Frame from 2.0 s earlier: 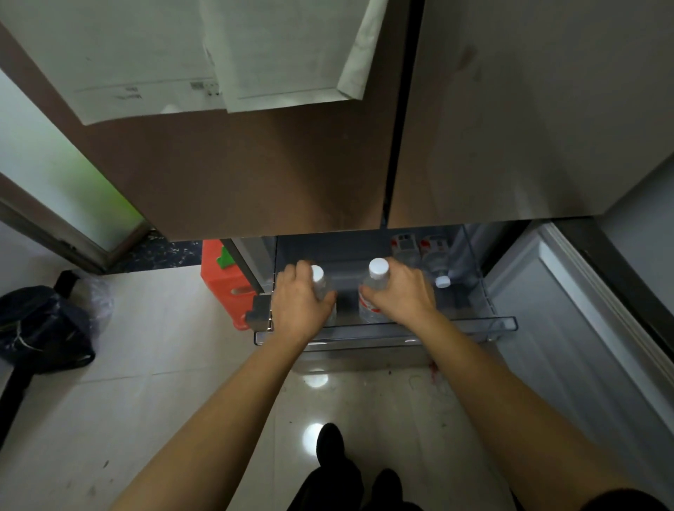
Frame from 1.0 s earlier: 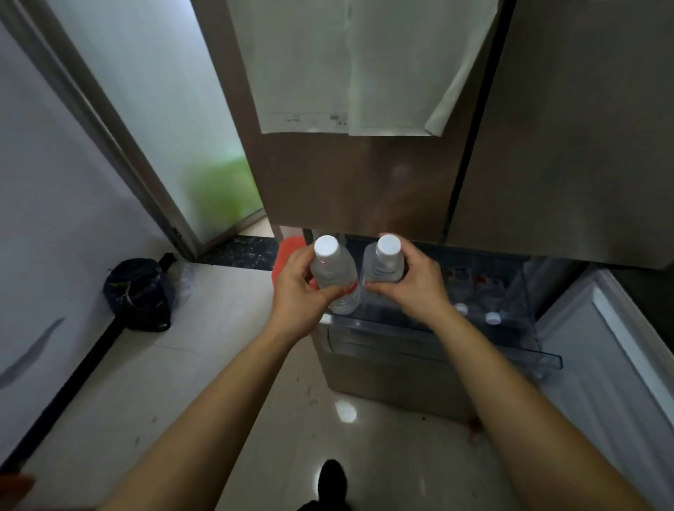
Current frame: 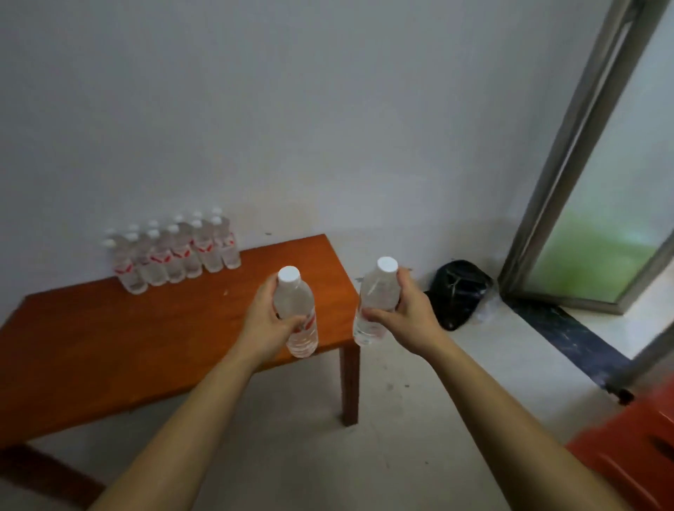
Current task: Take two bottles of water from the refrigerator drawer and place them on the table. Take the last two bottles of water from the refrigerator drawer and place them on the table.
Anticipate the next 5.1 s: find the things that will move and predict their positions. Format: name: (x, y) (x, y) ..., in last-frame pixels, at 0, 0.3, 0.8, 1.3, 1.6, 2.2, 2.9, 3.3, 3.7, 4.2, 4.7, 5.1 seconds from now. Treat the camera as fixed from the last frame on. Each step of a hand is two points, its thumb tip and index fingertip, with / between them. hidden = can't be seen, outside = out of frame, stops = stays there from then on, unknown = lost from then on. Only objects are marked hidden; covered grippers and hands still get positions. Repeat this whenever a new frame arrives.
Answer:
clear water bottle with white cap: (296, 311) (184, 290) (117, 260) (118, 270) (120, 270) (110, 268) (45, 248) hidden hidden hidden hidden hidden
clear water bottle with white cap: (377, 300) (242, 269) (166, 236) (144, 251) (129, 253) (119, 253) (68, 245) hidden hidden hidden hidden hidden
left hand: (308, 317)/(291, 273) (199, 296)/(178, 261) (123, 256)/(98, 237) (121, 267)/(111, 252) (122, 271)/(118, 253) (116, 269)/(112, 252) (184, 197)/(189, 172) (401, 335)/(425, 282) outside unknown
right hand: (362, 312)/(377, 273) (245, 285)/(249, 254) (160, 251)/(160, 219) (148, 264)/(149, 245) (136, 266)/(147, 251) (130, 269)/(141, 253) (237, 227)/(264, 204) (462, 432)/(568, 443) outside unknown

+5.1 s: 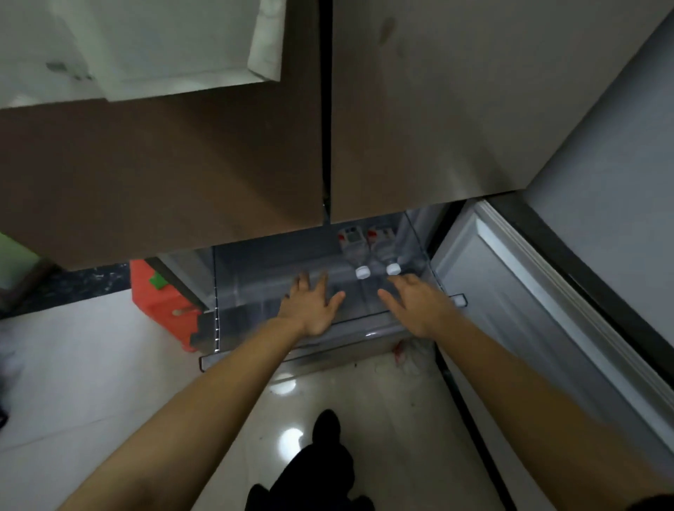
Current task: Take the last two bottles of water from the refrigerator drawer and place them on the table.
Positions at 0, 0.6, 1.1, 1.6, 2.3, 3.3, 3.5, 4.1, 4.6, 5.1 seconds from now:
clear water bottle with white cap: (355, 251) (358, 250) (340, 265) (298, 309) (282, 298) outside hidden hidden hidden hidden
clear water bottle with white cap: (384, 248) (389, 257) (391, 269) (393, 301) (367, 286) (467, 367) outside hidden hidden hidden
left hand: (342, 292)/(323, 270) (366, 293)/(373, 260) (335, 304)/(341, 290) (303, 292)/(294, 275) (305, 306)/(267, 286) (309, 451)/(200, 440) outside unknown
right hand: (382, 292)/(391, 275) (396, 302)/(392, 293) (388, 312)/(388, 306) (384, 290)/(386, 273) (348, 307)/(372, 269) (389, 359)/(414, 279) outside/(327, 453) unknown

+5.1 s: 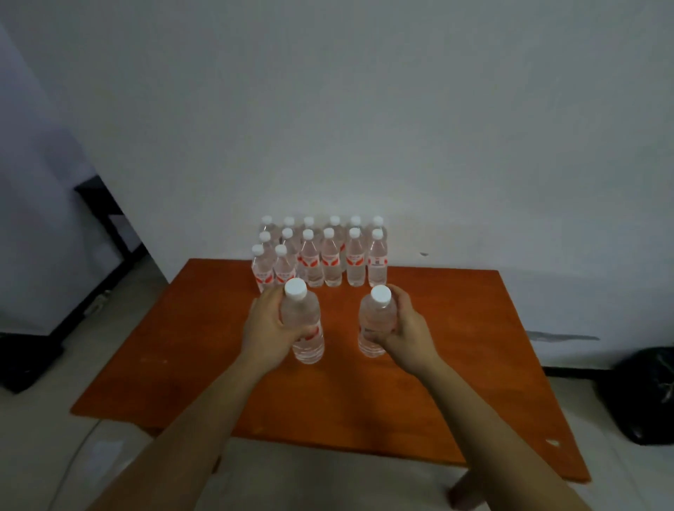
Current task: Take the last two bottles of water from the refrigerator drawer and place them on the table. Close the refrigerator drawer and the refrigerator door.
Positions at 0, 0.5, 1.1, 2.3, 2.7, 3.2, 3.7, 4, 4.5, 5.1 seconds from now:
clear water bottle with white cap: (302, 320) (297, 258) (305, 256) (295, 240) hidden hidden hidden hidden hidden hidden
clear water bottle with white cap: (376, 320) (324, 250) (320, 245) (316, 240) hidden hidden hidden hidden hidden hidden
left hand: (319, 327)/(300, 287) (310, 270)/(304, 250) (310, 267)/(303, 249) (453, 214)/(451, 171) unknown
right hand: (364, 334)/(384, 286) (329, 280)/(339, 256) (323, 273)/(329, 248) (500, 261)/(567, 233) unknown

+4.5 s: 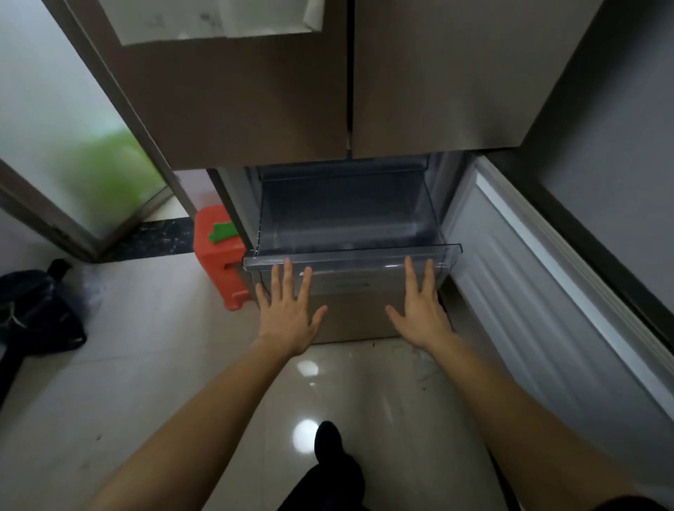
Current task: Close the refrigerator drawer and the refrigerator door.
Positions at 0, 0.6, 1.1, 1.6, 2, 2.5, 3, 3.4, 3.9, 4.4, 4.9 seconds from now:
clear plastic refrigerator drawer: (350, 232) (350, 232) (349, 212) (344, 199) (346, 196) (334, 194) (334, 194) (334, 194) (334, 194) hidden hidden
refrigerator door with white lining: (563, 306) (563, 306) (563, 306) (563, 306) (563, 306) (563, 306) (538, 343) (477, 327) (384, 263) (360, 224) (359, 208)
left hand: (326, 302)/(304, 264) (316, 267)/(302, 231) (310, 266)/(297, 227) (305, 242)/(296, 203) (298, 225)/(291, 193) (442, 226)/(437, 196) (606, 327)/(587, 279) (547, 367)/(514, 342) (295, 334)/(278, 297) (208, 250)/(206, 216) (251, 234)/(220, 194)
right hand: (386, 304)/(410, 255) (374, 265)/(398, 235) (366, 253)/(385, 224) (368, 235)/(376, 194) (376, 218)/(382, 194) (574, 211)/(600, 191) outside/(668, 350) (581, 363)/(577, 331) (345, 292)/(392, 275) (297, 225)/(364, 205) (302, 211)/(352, 180)

